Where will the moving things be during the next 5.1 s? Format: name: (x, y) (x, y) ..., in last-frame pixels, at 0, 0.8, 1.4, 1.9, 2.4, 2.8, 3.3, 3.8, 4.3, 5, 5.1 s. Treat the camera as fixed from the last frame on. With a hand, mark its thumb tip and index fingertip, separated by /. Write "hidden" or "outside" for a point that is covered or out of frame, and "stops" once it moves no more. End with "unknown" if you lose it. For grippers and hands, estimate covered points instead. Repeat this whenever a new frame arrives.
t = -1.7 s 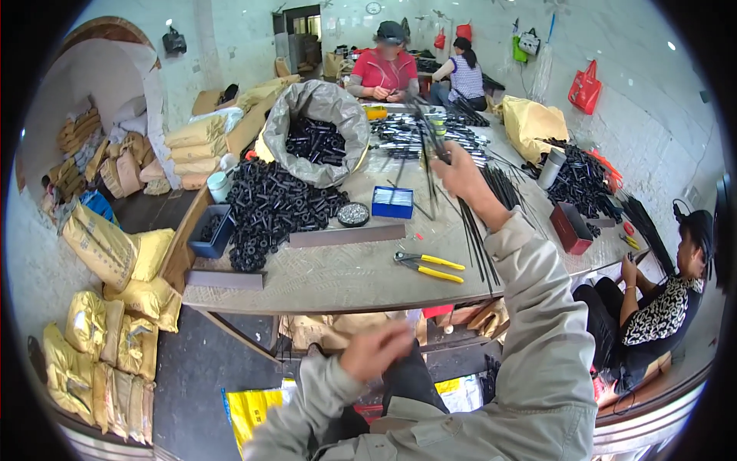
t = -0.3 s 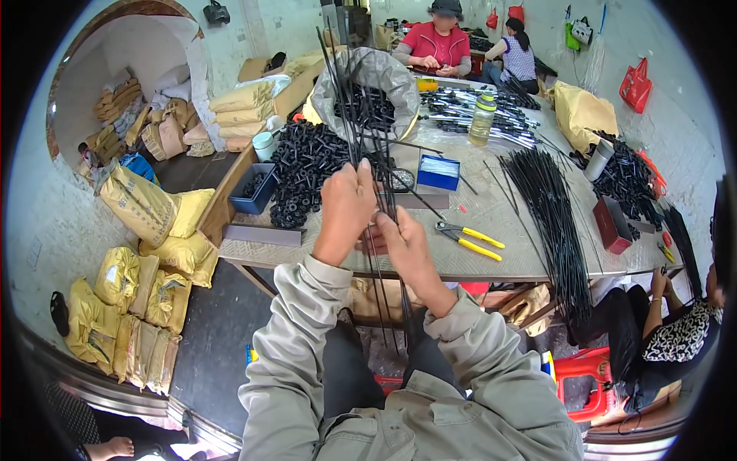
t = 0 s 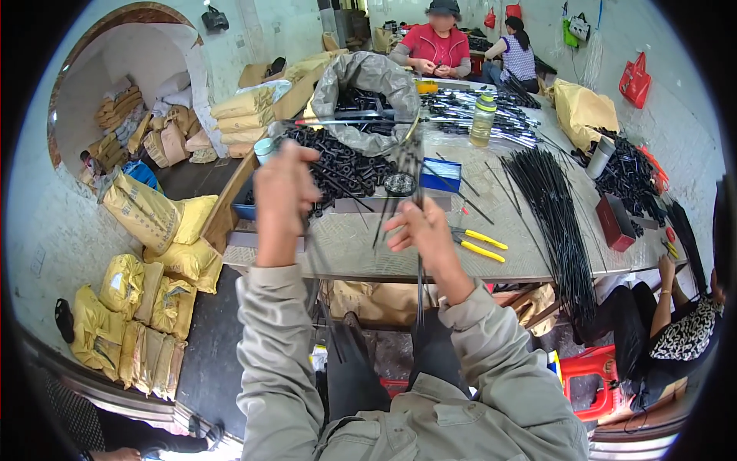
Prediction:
bundle of black umbrella ribs: (363, 202) (359, 204) (365, 207) (393, 221) (353, 247) (377, 243) (359, 283) (370, 266) stops
thin silver wire: hidden hidden hidden hidden hidden hidden hidden hidden (439, 156) (390, 192) (382, 198)
left hand: (288, 144)/(312, 161) (362, 178)/(366, 164) (382, 209)/(381, 182) (408, 214)/(406, 191) (358, 235)/(361, 224) (378, 237)/(385, 227) (354, 302)/(362, 251) (361, 284)/(386, 249) (364, 277)/(382, 241) (372, 274)/(380, 240) (375, 277)/(380, 241)
right hand: (407, 201)/(400, 206) (380, 253)/(379, 254) (530, 204)/(533, 208) (405, 260)/(392, 262) (380, 304)/(364, 313) (392, 297)/(380, 297) (367, 321)/(359, 319) (431, 211)/(429, 206) (447, 169)/(446, 169) (400, 190)/(397, 188) (395, 197)/(392, 195)

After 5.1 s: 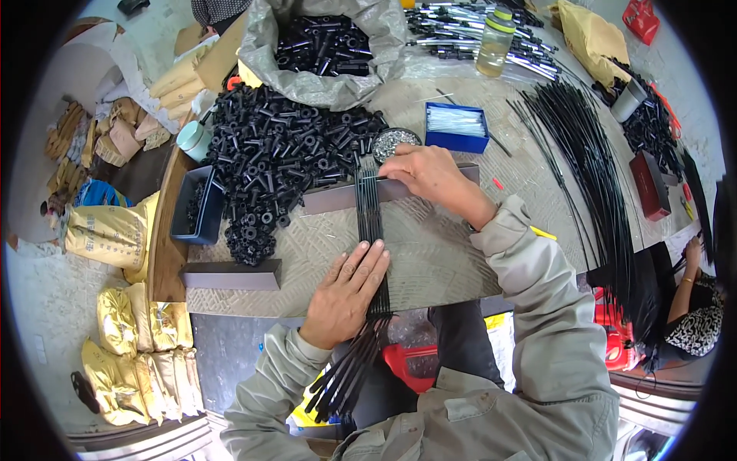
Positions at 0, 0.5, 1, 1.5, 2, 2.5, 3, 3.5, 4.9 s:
bundle of black umbrella ribs: (374, 286) (375, 283) (374, 284) (374, 288) (376, 288) (375, 288) (374, 288) (375, 288) (379, 303)
left hand: (387, 306)/(384, 254) (365, 290)/(382, 255) (369, 290)/(382, 256) (365, 290)/(382, 256) (398, 325)/(387, 258) (376, 297)/(385, 258) (382, 301)/(385, 257) (366, 293)/(386, 259) (404, 332)/(387, 270)
right hand: (393, 172)/(388, 170) (407, 169)/(398, 169) (405, 173)/(393, 171) (401, 168)/(391, 166) (398, 168)/(394, 168) (399, 167)/(394, 160) (395, 164)/(397, 164) (405, 165)/(400, 162) (411, 173)/(401, 173)

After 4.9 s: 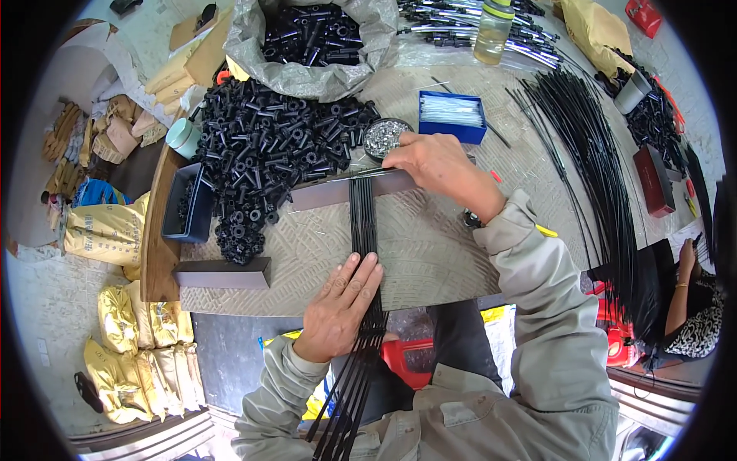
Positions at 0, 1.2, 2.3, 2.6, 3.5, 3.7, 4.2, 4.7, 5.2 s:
bundle of black umbrella ribs: (370, 302) (369, 303) (369, 300) (375, 287) (366, 343) (368, 380) (380, 383) (373, 372) (378, 316)
thin silver wire: (371, 172) (372, 173) (357, 173) (345, 166) stops
thin silver wire: hidden hidden hidden hidden (424, 379) (394, 385) (402, 376) hidden hidden
left hand: (396, 331)/(378, 268) (394, 333)/(377, 268) (395, 334)/(383, 272) (400, 314)/(389, 258) (394, 368)/(402, 315) (385, 380)/(401, 346) (396, 371)/(413, 341) (416, 375)/(417, 334) (387, 310)/(402, 265)
right hand: (403, 165)/(393, 166) (409, 165)/(401, 163) (391, 164)/(387, 159) (432, 114)/(431, 111) (479, 367)/(453, 371) (453, 376)/(418, 402) (459, 369)/(426, 387) (457, 374)/(431, 386) (431, 438)/(433, 432)

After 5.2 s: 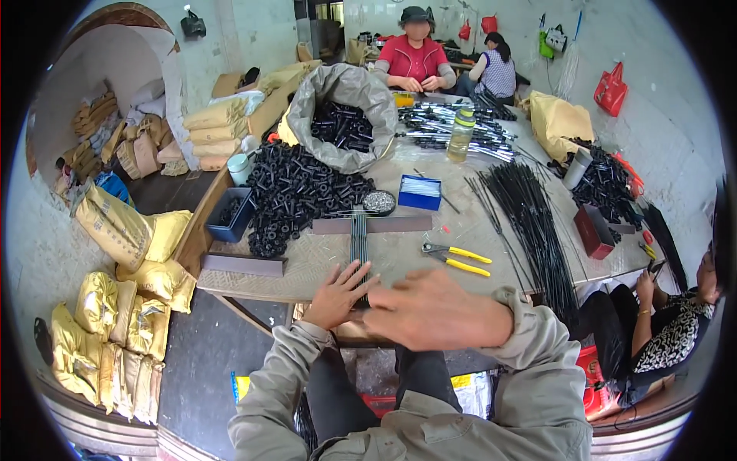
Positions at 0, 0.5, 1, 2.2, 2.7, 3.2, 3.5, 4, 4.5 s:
bundle of black umbrella ribs: (359, 282) (451, 376) (372, 357) (379, 394) (375, 400) (361, 382) (353, 349) (357, 353) (366, 386)
thin silver wire: (349, 212) hidden hidden (351, 338) (365, 339) (356, 336) (353, 330) (357, 327) (367, 334)
left hand: (363, 314)/(378, 275) (380, 338)/(361, 323) (372, 372)/(377, 363) (367, 343)/(377, 341) (370, 344)/(380, 342) (360, 340)/(369, 341) (355, 330)/(365, 335) (357, 330)/(366, 334) (366, 338)/(377, 342)
right hand: (388, 326)/(389, 317) (584, 441)/(582, 430) (390, 420)/(383, 418) (375, 330)/(376, 326) (373, 267)/(376, 263) (355, 148)/(353, 144) (351, 147)/(353, 126) (343, 138)/(336, 128) (323, 221)/(318, 200)

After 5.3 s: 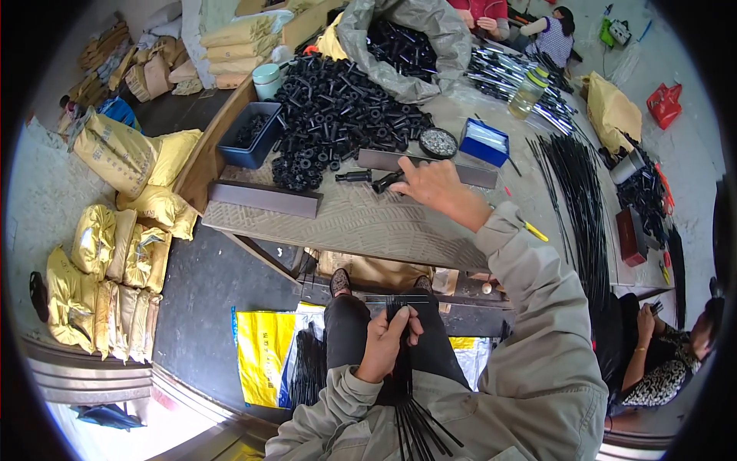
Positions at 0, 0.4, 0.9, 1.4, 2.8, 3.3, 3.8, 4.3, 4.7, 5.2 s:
bundle of black umbrella ribs: (402, 375) (402, 377) (408, 372) (409, 373) (432, 391) (431, 388) (429, 386) (424, 382) (421, 387) (424, 389)
thin silver wire: (395, 296) (396, 297) (401, 293) (405, 291) (448, 327) (446, 324) (440, 323) (419, 314) (425, 314) (422, 324)
thin silver wire: (397, 302) (398, 303) (402, 299) (406, 297) (447, 332) (445, 330) (439, 329) (419, 319) (422, 321) (421, 329)
long black plastic umbrella runner: (403, 175) (425, 180) (422, 178) (417, 175) (444, 280) (442, 292) (442, 292) (460, 324) (444, 329) (438, 345)
short black plastic umbrella notch: hidden hidden (397, 143) (401, 171) (430, 309) (425, 322) (423, 322) (405, 311) (403, 311) (397, 321)
left hand: (405, 309)/(415, 314) (406, 310)/(415, 315) (408, 306)/(418, 310) (409, 305)/(417, 312) (431, 341)/(427, 319) (429, 337)/(421, 330) (423, 334)/(416, 318) (409, 330)/(401, 315) (409, 334)/(398, 317) (400, 340)/(394, 323)
right hand: (391, 190)/(410, 165) (414, 190)/(430, 176) (398, 144)/(404, 140) (404, 185)/(397, 167) (427, 299)/(430, 292) (423, 313)/(426, 303) (428, 306)/(426, 298) (447, 308)/(439, 303) (419, 333)/(415, 324) (412, 341)/(414, 330)

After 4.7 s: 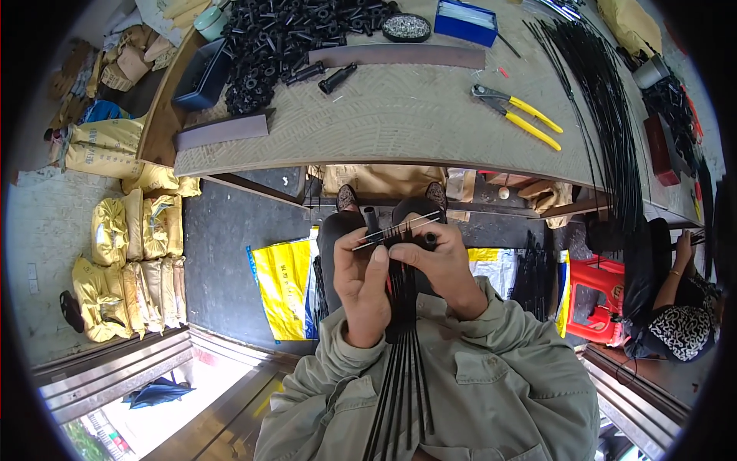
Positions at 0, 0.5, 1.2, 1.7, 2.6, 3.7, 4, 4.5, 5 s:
bundle of black umbrella ribs: (402, 317) (404, 321) (399, 323) (393, 323) (392, 319) (391, 320) (388, 325) (394, 322) (395, 324)
thin silver wire: (401, 224) (397, 236) (385, 237) (384, 237) (399, 236) (381, 238) (376, 234) (379, 238) (366, 242)
thin silver wire: (398, 232) (397, 242) (386, 241) (387, 241) (400, 242) (381, 242) (379, 237) (383, 241) (368, 245)
long black plastic umbrella runner: (427, 241) (420, 263) (406, 262) (398, 243) (381, 200) (373, 202) (350, 211) (345, 224) (325, 224)
short black plastic umbrella notch: (372, 221) (365, 234) (355, 237) (363, 238) (390, 233) (377, 237) (359, 241) (360, 253) (341, 253)
left hand: (382, 249)/(367, 229) (370, 259)/(361, 237) (346, 253)/(354, 236) (360, 260)/(360, 228) (387, 252)/(381, 229) (372, 250)/(372, 226) (353, 251)/(358, 231) (353, 268)/(349, 244) (331, 266)/(338, 235)
right hand: (394, 247)/(390, 236) (385, 259)/(388, 245) (375, 262)/(377, 248) (412, 227)/(405, 214) (368, 224)/(352, 171) (364, 230)/(372, 150) (367, 255)/(403, 184) (370, 262)/(389, 201) (360, 264)/(363, 253)

